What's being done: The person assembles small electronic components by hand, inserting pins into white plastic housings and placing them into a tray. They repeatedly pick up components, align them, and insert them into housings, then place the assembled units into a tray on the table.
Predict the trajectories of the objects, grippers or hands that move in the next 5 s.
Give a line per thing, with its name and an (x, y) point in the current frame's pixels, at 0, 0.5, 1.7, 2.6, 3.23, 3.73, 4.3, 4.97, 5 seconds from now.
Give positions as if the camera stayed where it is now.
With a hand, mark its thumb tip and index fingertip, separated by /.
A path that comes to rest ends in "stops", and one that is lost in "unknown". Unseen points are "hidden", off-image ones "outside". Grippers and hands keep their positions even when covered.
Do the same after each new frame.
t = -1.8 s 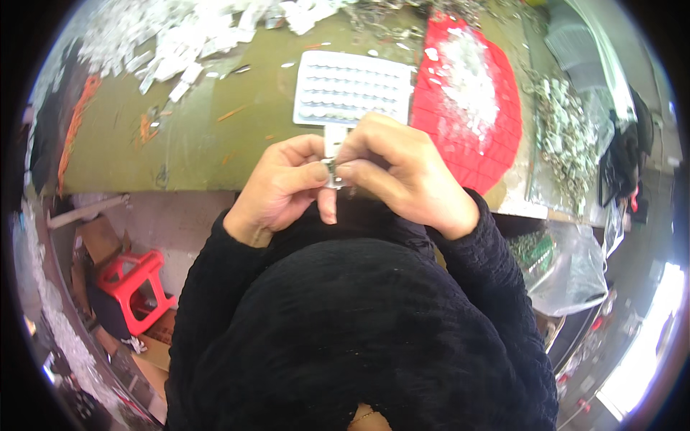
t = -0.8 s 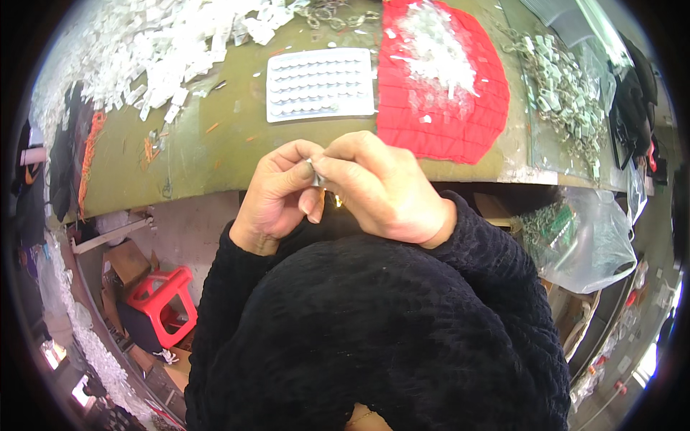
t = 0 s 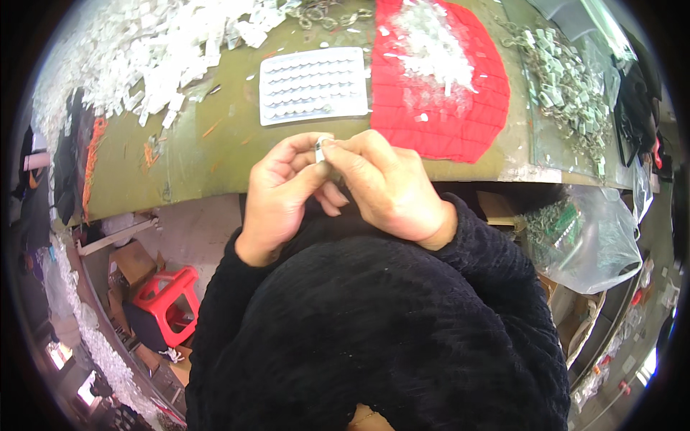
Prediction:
white plastic housing with metal clasp: (321, 152) (328, 158) (346, 169) hidden hidden hidden hidden hidden hidden
metal clasp with small circuit board: hidden hidden hidden hidden hidden (317, 133) (322, 164) (346, 189) (348, 189)
left hand: (322, 160)/(330, 141) (310, 153)/(338, 141) (337, 159)/(352, 161) (309, 137)/(314, 126) (306, 137)/(314, 128) (308, 134)/(314, 132) (307, 154)/(311, 155) (174, 120)/(165, 111) (176, 120)/(167, 112)
right hand: (347, 180)/(329, 150) (430, 123)/(427, 114) (366, 177)/(379, 171) (523, 15)/outside (347, 25)/(344, 11) (331, 152)/(311, 121) (326, 165)/(308, 147) (320, 155)/(318, 145) (321, 155)/(320, 146)

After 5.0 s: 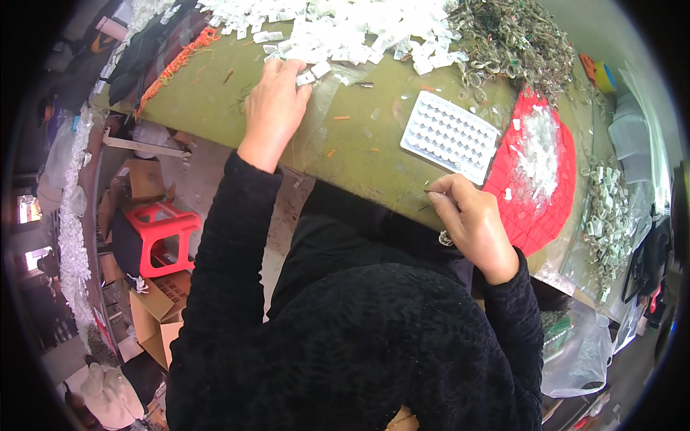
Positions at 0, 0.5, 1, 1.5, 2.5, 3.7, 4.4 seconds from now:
metal clasp with small circuit board: (445, 236) (449, 246) (454, 260) (452, 282) (404, 301) (408, 257) (404, 244)
white hinged plastic housing: (312, 73) (381, 166) (407, 198) (404, 213) (379, 249) (390, 215) (390, 196)
left hand: (306, 83)/(301, 70) (351, 156)/(353, 159) (412, 218)/(419, 184) (411, 232)/(414, 210) (387, 247)/(392, 230) (386, 218)/(406, 207) (385, 203)/(408, 190)
right hand: (437, 199)/(441, 191) (430, 201)/(432, 196) (439, 210)/(429, 205) (432, 229)/(425, 227) (407, 262)/(415, 259) (458, 165)/(465, 162) (457, 168)/(461, 162)

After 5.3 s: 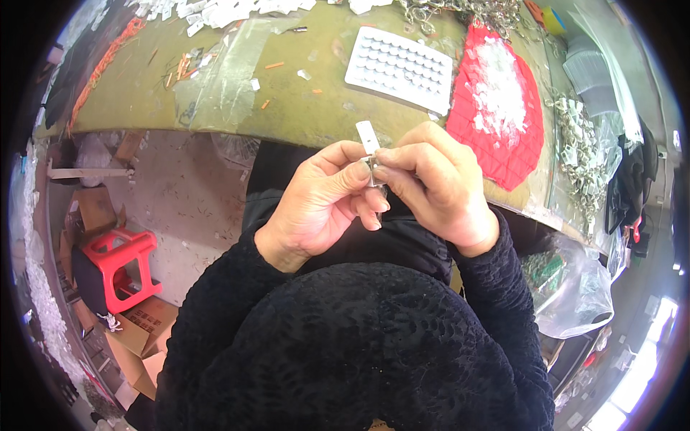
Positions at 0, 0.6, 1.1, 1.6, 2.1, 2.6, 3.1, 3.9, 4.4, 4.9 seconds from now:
metal clasp with small circuit board: (381, 205) (382, 202) (384, 206) (383, 200) (382, 194) (385, 200) (373, 214) (365, 187) (375, 191) (363, 242)
white hinged plastic housing: (371, 152) (375, 151) (376, 153) (375, 154) (375, 153) (380, 158) (371, 168) (357, 139) (369, 153) (390, 188)
small silver button cell: hidden hidden hidden hidden hidden hidden hidden (391, 112) (373, 161) hidden
left hand: (355, 157)/(373, 157) (358, 156)/(379, 156) (358, 156)/(379, 161) (358, 156)/(379, 162) (357, 155)/(376, 161) (362, 158)/(381, 162) (359, 174)/(375, 168) (345, 146)/(364, 141) (356, 155)/(371, 158) (375, 197)/(386, 194)
right hand: (384, 176)/(388, 159) (398, 173)/(398, 159) (393, 179)/(394, 171) (385, 177)/(390, 161) (386, 175)/(394, 161) (394, 176)/(403, 163) (373, 176)/(392, 166) (400, 118)/(405, 110) (381, 169)/(391, 153) (386, 196)/(384, 173)

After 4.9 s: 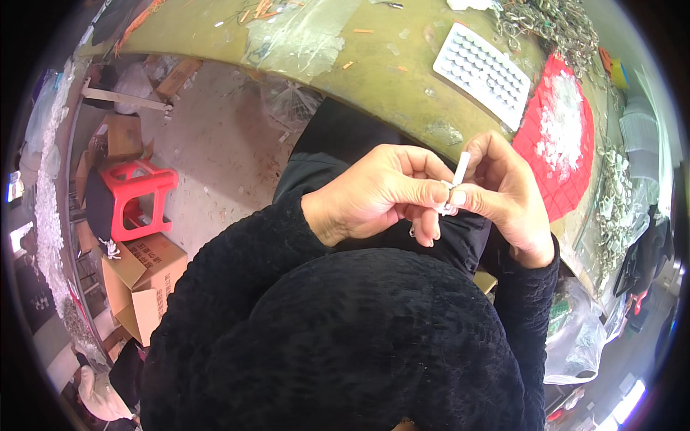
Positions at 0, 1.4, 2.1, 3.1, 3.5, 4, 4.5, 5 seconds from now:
metal clasp with small circuit board: (414, 230) (430, 219) (438, 227) (447, 244) (449, 235) (443, 246) hidden hidden
white hinged plastic housing: (455, 184) (435, 167) (447, 184) (463, 214) (463, 198) (460, 204) hidden hidden
left hand: (440, 188)/(448, 189) (429, 177)/(442, 152) (441, 168)/(459, 170) (463, 202)/(465, 207) (460, 184)/(466, 190) (462, 200)/(463, 203) (483, 145)/(481, 129) (466, 153)/(471, 146)
right hand: (450, 190)/(453, 168) (450, 196)/(456, 161) (547, 190)/(551, 180) (474, 221)/(475, 203) (476, 214)/(490, 213) (471, 231)/(481, 228) (618, 185)/(631, 171) (504, 31)/(513, 48)

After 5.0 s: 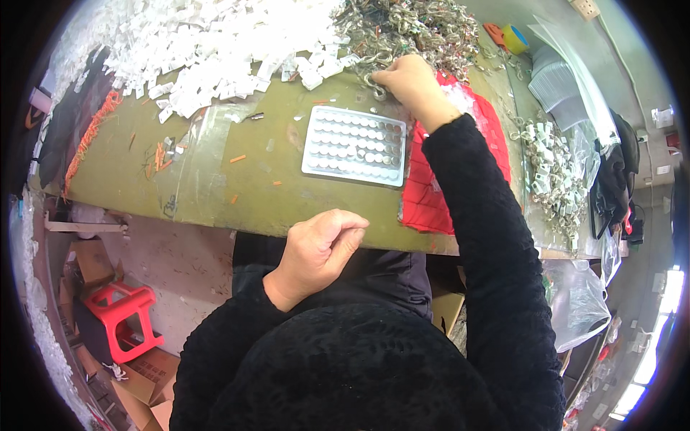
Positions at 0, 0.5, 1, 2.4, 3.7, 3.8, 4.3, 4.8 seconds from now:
metal clasp with small circuit board: (375, 84) (391, 147) (366, 231) (356, 252) (344, 211) (323, 229) (339, 235) (337, 255)
white hinged plastic housing: hidden hidden hidden hidden (262, 184) (293, 225) (328, 233) (324, 241)
left hand: (358, 231)/(359, 224) (345, 206)/(350, 200) (356, 229)/(357, 216) (339, 260)/(340, 253) (238, 178)/(239, 181) (272, 213)/(273, 218) (320, 240)/(325, 233) (329, 256)/(338, 237)
right hand: (373, 76)/(389, 86) (395, 178)/(404, 173) (377, 244)/(374, 224) (366, 253)/(362, 252) (358, 223)/(353, 213) (340, 234)/(336, 225) (349, 247)/(352, 237) (351, 258)/(347, 253)

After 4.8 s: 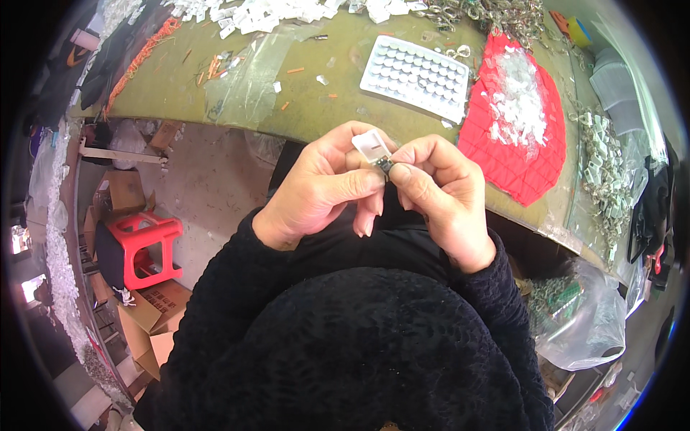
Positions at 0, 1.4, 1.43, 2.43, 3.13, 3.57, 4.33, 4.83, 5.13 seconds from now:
metal clasp with small circuit board: (385, 166) hidden hidden (380, 177) (406, 175) (403, 170) (407, 184) (399, 180) (394, 178)
white hinged plastic housing: (373, 149) (368, 141) (369, 141) (374, 138) (383, 138) (389, 131) (404, 144) (405, 162) (390, 136)
left hand: (376, 165)/(388, 151) (378, 158)/(380, 135) (375, 155)/(379, 133) (364, 141)/(388, 138) (380, 148)/(399, 132) (380, 137)/(401, 132) (391, 153)/(408, 146) (393, 170)/(408, 158) (375, 145)/(400, 137)
right hand: (399, 171)/(395, 167) (389, 172)/(395, 154) (392, 172)/(401, 151) (386, 180)/(390, 175) (459, 102)/(462, 94) (451, 107)/(455, 96) (418, 161)/(421, 143) (405, 173)/(418, 159) (444, 102)/(447, 97)

